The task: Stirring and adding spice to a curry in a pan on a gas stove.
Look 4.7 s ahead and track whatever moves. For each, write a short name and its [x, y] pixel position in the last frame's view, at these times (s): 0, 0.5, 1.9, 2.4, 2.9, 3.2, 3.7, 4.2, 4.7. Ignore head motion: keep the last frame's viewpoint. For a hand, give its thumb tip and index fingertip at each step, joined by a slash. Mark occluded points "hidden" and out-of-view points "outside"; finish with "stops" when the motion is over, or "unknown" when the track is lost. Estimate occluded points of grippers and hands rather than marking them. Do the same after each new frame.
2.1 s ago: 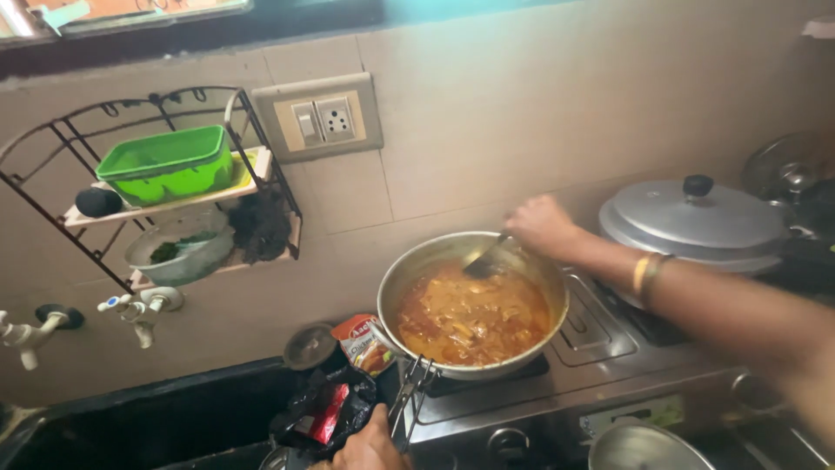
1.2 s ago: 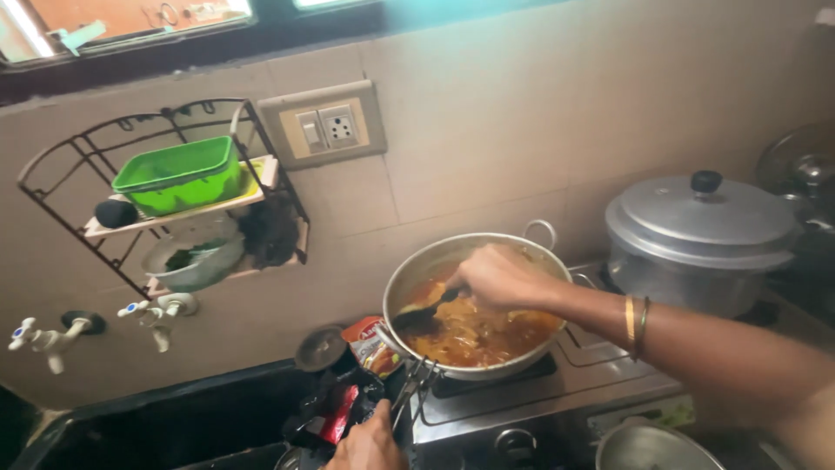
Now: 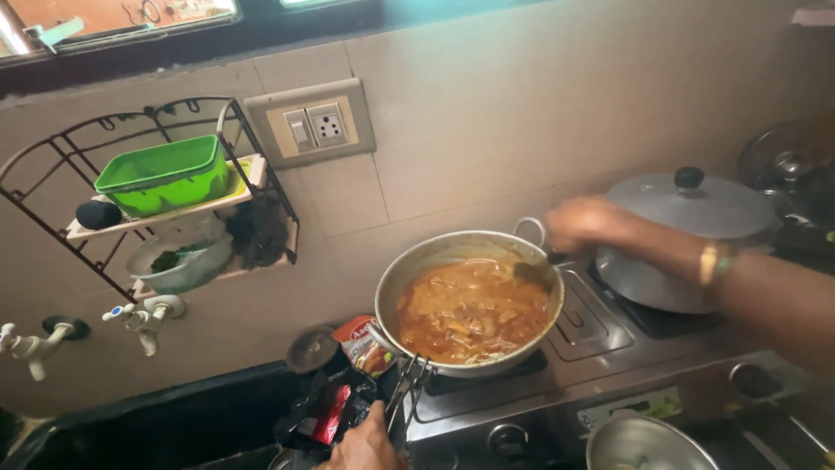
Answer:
metal ladle with black handle: [538, 265] [555, 276] [522, 257] [533, 257] [520, 250] [546, 286] [547, 281] [549, 268] [544, 267]
left hand: [387, 450]/[381, 403] [385, 437]/[375, 399] [383, 447]/[367, 395] [388, 449]/[369, 396] [388, 444]/[371, 395] [402, 446]/[372, 399] stops
right hand: [562, 244]/[569, 241] [600, 294]/[575, 272] [567, 279]/[557, 261] [560, 269]/[558, 253] [553, 268]/[549, 251] [588, 299]/[578, 281] [590, 304]/[586, 286] [590, 304]/[587, 281] [582, 310]/[583, 284]

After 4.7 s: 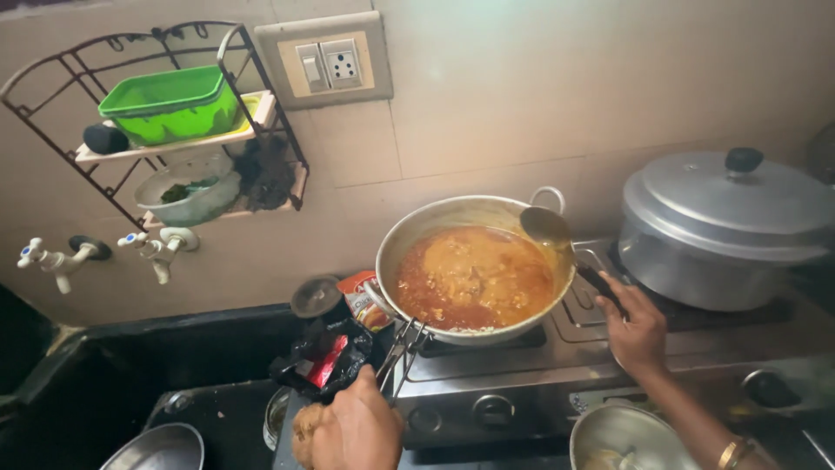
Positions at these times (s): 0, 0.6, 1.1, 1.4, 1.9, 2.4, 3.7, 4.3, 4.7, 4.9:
metal ladle with black handle: [564, 248] [567, 251] [568, 252] [568, 251] [568, 253] [570, 258] [568, 264] stops

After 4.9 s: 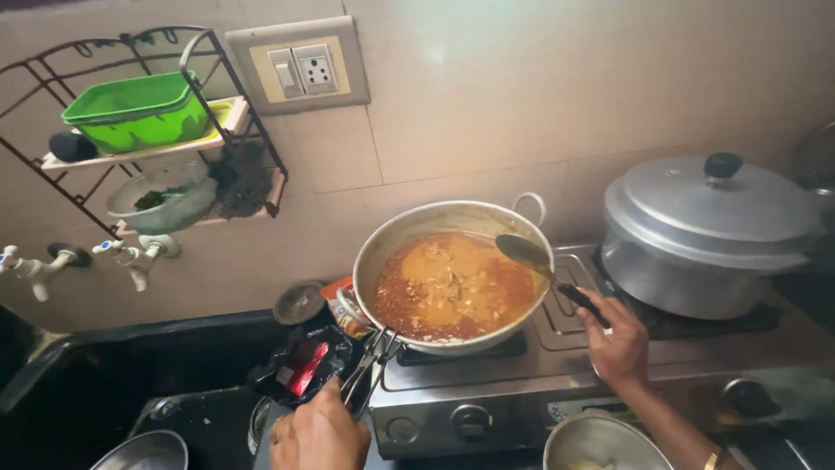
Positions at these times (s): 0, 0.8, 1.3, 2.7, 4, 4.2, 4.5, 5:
left hand: [349, 416]/[331, 380] [353, 409]/[332, 388] [357, 421]/[336, 387] [357, 425]/[330, 389] [363, 423]/[332, 380] [371, 416]/[335, 384] [369, 417]/[334, 389] [361, 424]/[330, 389]

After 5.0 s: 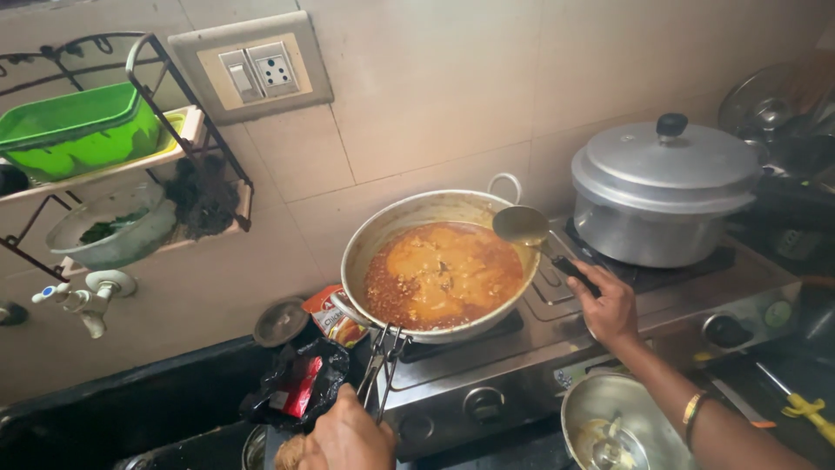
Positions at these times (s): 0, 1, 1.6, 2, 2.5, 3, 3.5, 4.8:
left hand: [390, 429]/[350, 401] [383, 428]/[350, 400] [387, 429]/[347, 398] [378, 424]/[352, 403] [375, 427]/[355, 404] [373, 423]/[361, 405] [375, 424]/[363, 406] [378, 429]/[361, 410]

